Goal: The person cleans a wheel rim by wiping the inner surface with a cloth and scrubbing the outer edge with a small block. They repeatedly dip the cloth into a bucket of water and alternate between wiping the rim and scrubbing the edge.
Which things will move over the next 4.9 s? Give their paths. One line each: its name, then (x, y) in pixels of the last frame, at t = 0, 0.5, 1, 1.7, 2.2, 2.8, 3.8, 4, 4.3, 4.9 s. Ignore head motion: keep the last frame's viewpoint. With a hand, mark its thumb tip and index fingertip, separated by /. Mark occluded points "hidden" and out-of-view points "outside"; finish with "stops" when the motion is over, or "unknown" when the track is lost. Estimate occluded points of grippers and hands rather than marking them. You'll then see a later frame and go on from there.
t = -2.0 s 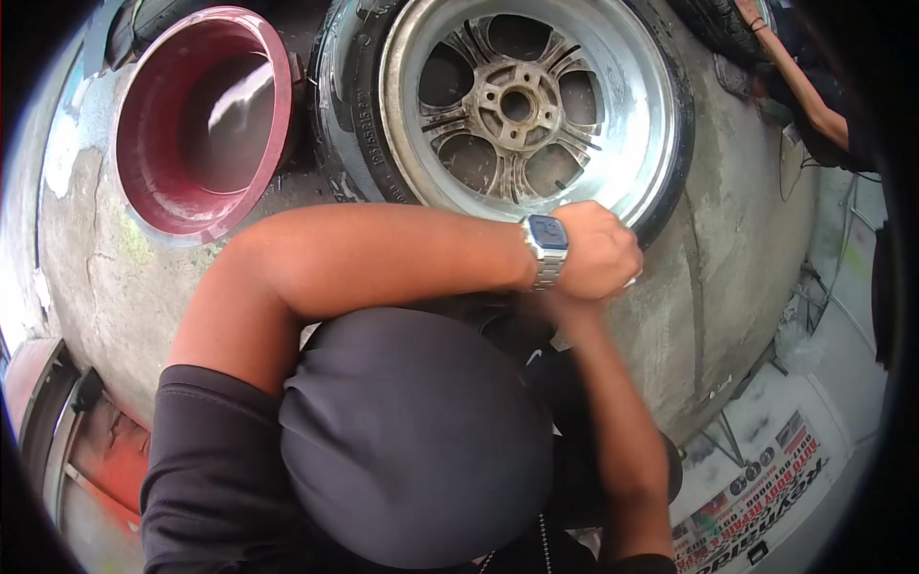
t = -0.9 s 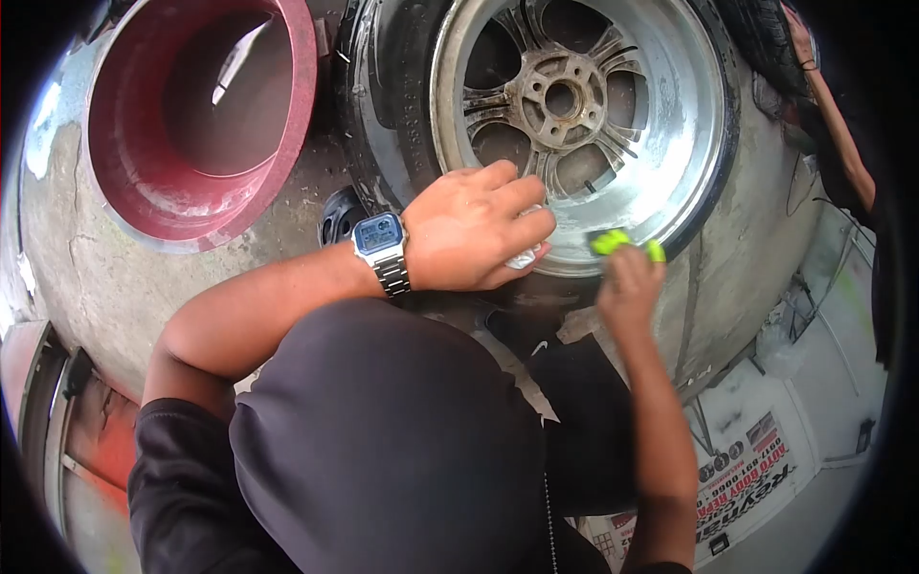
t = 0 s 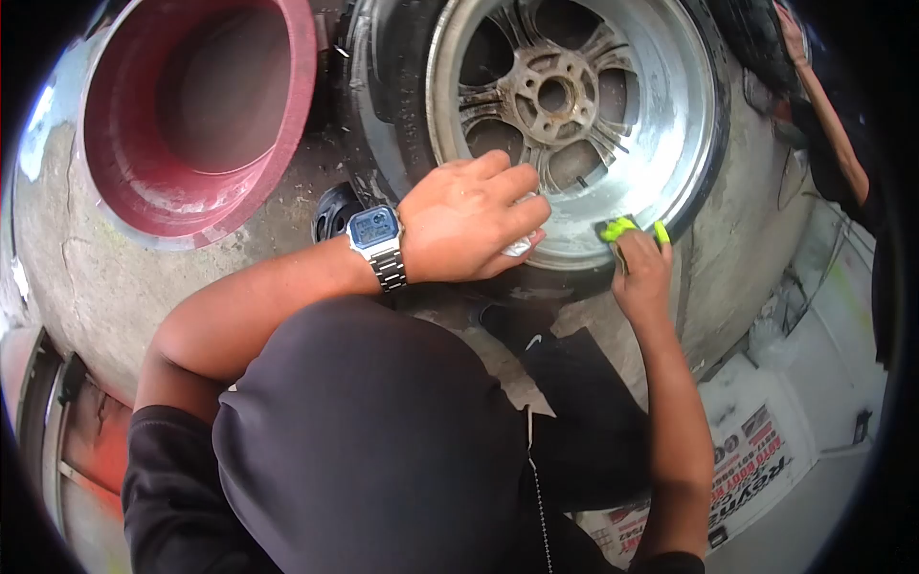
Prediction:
white cloth: (518, 247) (519, 246) (518, 247) (520, 245) (516, 250) (517, 251) (475, 237) (470, 232) stops
small dark sanding block: (612, 232) (575, 243) (558, 246) (540, 252) (608, 230) (577, 236) (536, 232) (583, 240) (554, 236) (517, 229)
left hand: (532, 235)/(525, 215) (531, 233)/(527, 215) (527, 232)/(526, 214) (528, 237)/(531, 218) (518, 238)/(528, 216) (515, 246)/(526, 221) (488, 210)/(502, 201) (487, 204)/(499, 193) stops
right hand: (620, 255)/(614, 245) (589, 266)/(583, 257) (563, 266)/(565, 257) (532, 258)/(536, 248) (612, 263)/(604, 246) (577, 264)/(574, 255) (545, 265)/(544, 252) (595, 264)/(588, 251) (569, 268)/(562, 256) (519, 246)/(524, 236)

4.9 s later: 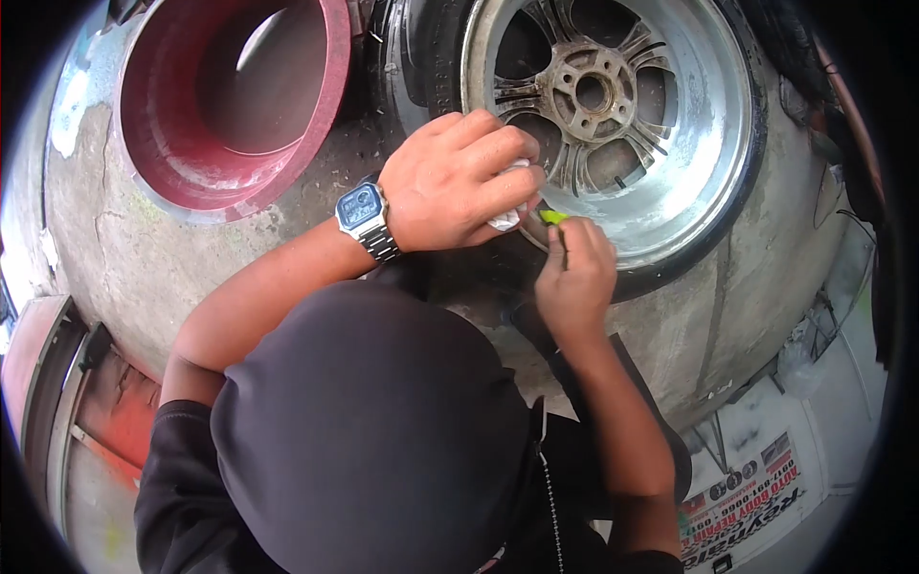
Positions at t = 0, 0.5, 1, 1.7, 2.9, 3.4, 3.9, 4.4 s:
white cloth: (507, 217) (505, 215) (504, 208) (501, 196) (471, 107) (476, 103) (482, 103) (472, 114)
small dark sanding block: (551, 222) (624, 245) (558, 220) (618, 243) (607, 242) (530, 202) (618, 233) (505, 178)
left hand: (517, 192)/(530, 178) (517, 195)/(534, 181) (512, 193)/(536, 182) (517, 189)/(543, 177) (481, 106)/(512, 93) (485, 107)/(510, 95) (487, 109)/(513, 100) (479, 108)/(518, 95)
right hand: (552, 241)/(557, 230) (622, 268)/(616, 244) (565, 257)/(562, 233) (610, 275)/(611, 248) (610, 266)/(603, 243) (545, 249)/(540, 221) (621, 263)/(620, 242) (530, 239)/(521, 203)

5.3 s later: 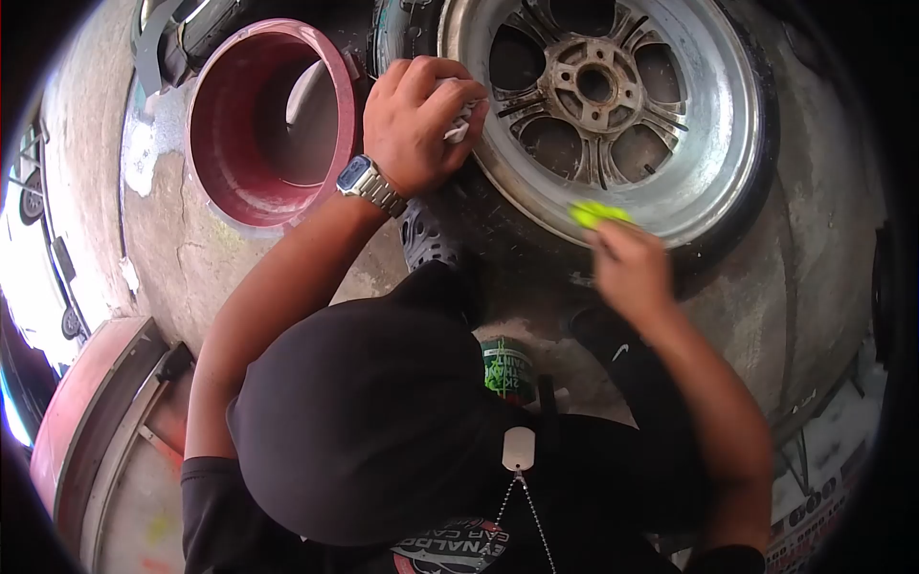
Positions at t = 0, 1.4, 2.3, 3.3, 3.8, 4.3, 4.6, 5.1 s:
small dark sanding block: (579, 214) (615, 227) (548, 201) (640, 220) (599, 217) (623, 217) (627, 215) (689, 202)
left hand: (470, 110)/(478, 96) (471, 111)/(476, 99) (470, 113)/(474, 96) (468, 109)/(462, 90) stops
right hand: (592, 238)/(589, 226) (613, 244)/(603, 223) (558, 217)/(558, 209) (647, 241)/(645, 231) (620, 249)/(604, 232) (634, 252)/(612, 223) (636, 257)/(613, 228) (694, 242)/(671, 211)

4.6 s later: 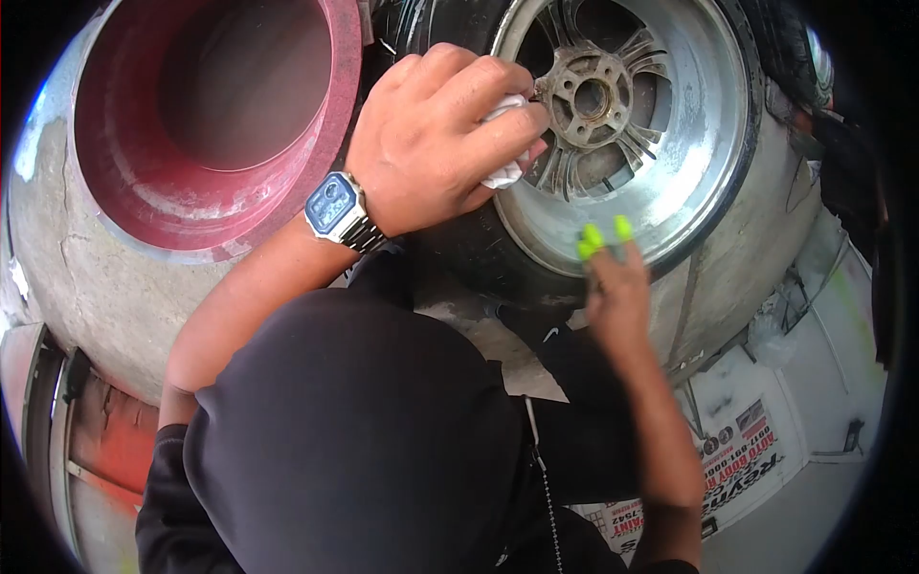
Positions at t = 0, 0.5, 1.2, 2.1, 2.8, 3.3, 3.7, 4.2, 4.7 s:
small dark sanding block: (600, 244) (654, 240) (587, 249) (597, 252) (647, 239) (615, 248) (598, 248) (617, 248) (624, 242)
left hand: (522, 137)/(541, 119) (514, 136)/(537, 118) (509, 128)/(537, 113) (506, 129)/(542, 114) (510, 134)/(542, 116) (498, 133)/(538, 116) stops
right hand: (600, 283)/(586, 256) (650, 273)/(638, 246) (616, 280)/(604, 254) (615, 279)/(605, 263) (633, 273)/(629, 259) (627, 267)/(629, 260) (612, 276)/(609, 255) (616, 276)/(612, 257) (624, 263)/(625, 255)

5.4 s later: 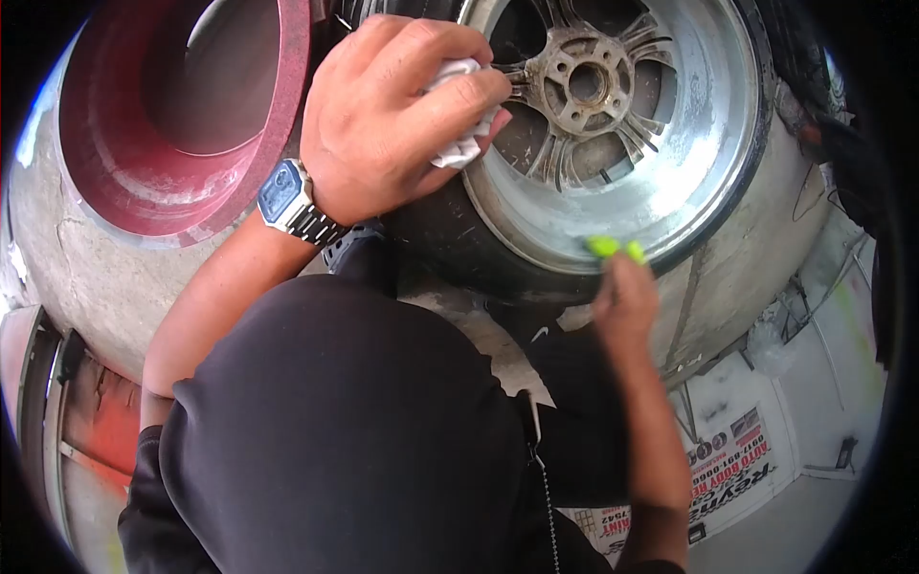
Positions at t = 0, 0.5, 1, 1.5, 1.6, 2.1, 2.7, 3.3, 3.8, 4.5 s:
white cloth: (459, 118) (462, 118) (671, 264) (660, 356) (657, 336) (194, 126) (217, 76) (624, 271) (669, 239) (629, 191)
small dark sanding block: (595, 248) (582, 249) hidden hidden hidden (579, 246) (698, 173) stops
left hand: (474, 112)/(505, 91) (482, 117)/(499, 93) (658, 263)/(668, 240) (652, 329)/(649, 317) (641, 318)/(641, 304) (194, 132)/(189, 110) (306, 74)/(275, 70) (604, 279)/(615, 250) (653, 244)/(675, 225) (545, 291)/(597, 241)
right hand: (616, 272)/(615, 261) (593, 277)/(595, 260) (583, 270)/(588, 255) (638, 263)/(639, 248) (637, 270)/(645, 252) (595, 276)/(591, 269) (694, 196)/(704, 184) (696, 195)/(705, 187) (696, 199)/(706, 190) (694, 203)/(703, 188)

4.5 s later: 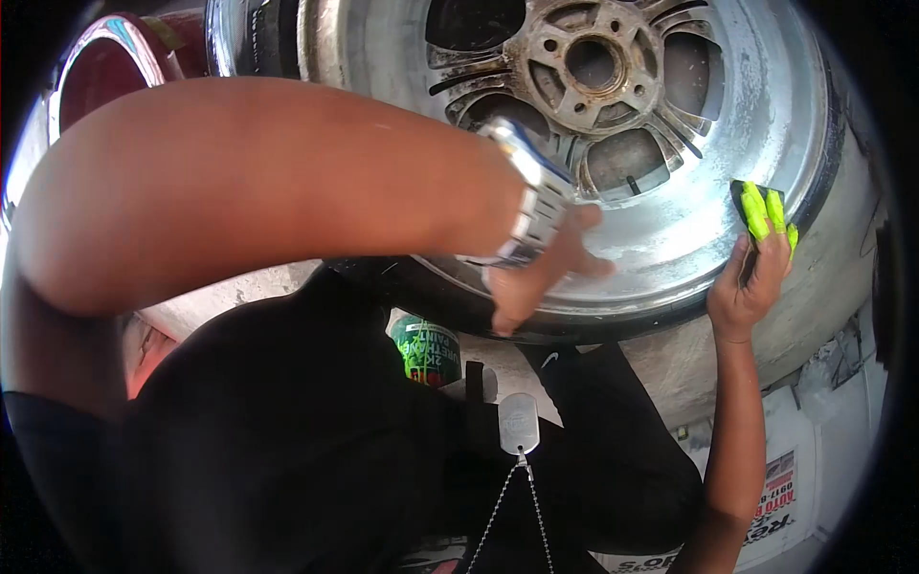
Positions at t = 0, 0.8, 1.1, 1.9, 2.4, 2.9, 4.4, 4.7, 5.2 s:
white cloth: (613, 224) (272, 111) (354, 22) outside outside outside outside outside outside
small dark sanding block: (750, 201) (746, 202) (740, 197) (500, 266) (631, 286) (573, 283) (570, 269) (566, 271) (602, 268)
left hand: (498, 339)/(596, 275) (281, 103)/(356, 70) (365, 14)/outside outside outside outside outside outside outside
right hand: (741, 234)/(754, 215) (745, 234)/(758, 214) (735, 227)/(746, 214) (518, 316)/(508, 294) (624, 309)/(622, 298) (579, 314)/(573, 303) (581, 307)/(576, 297) (574, 306)/(573, 297) (603, 307)/(603, 286)

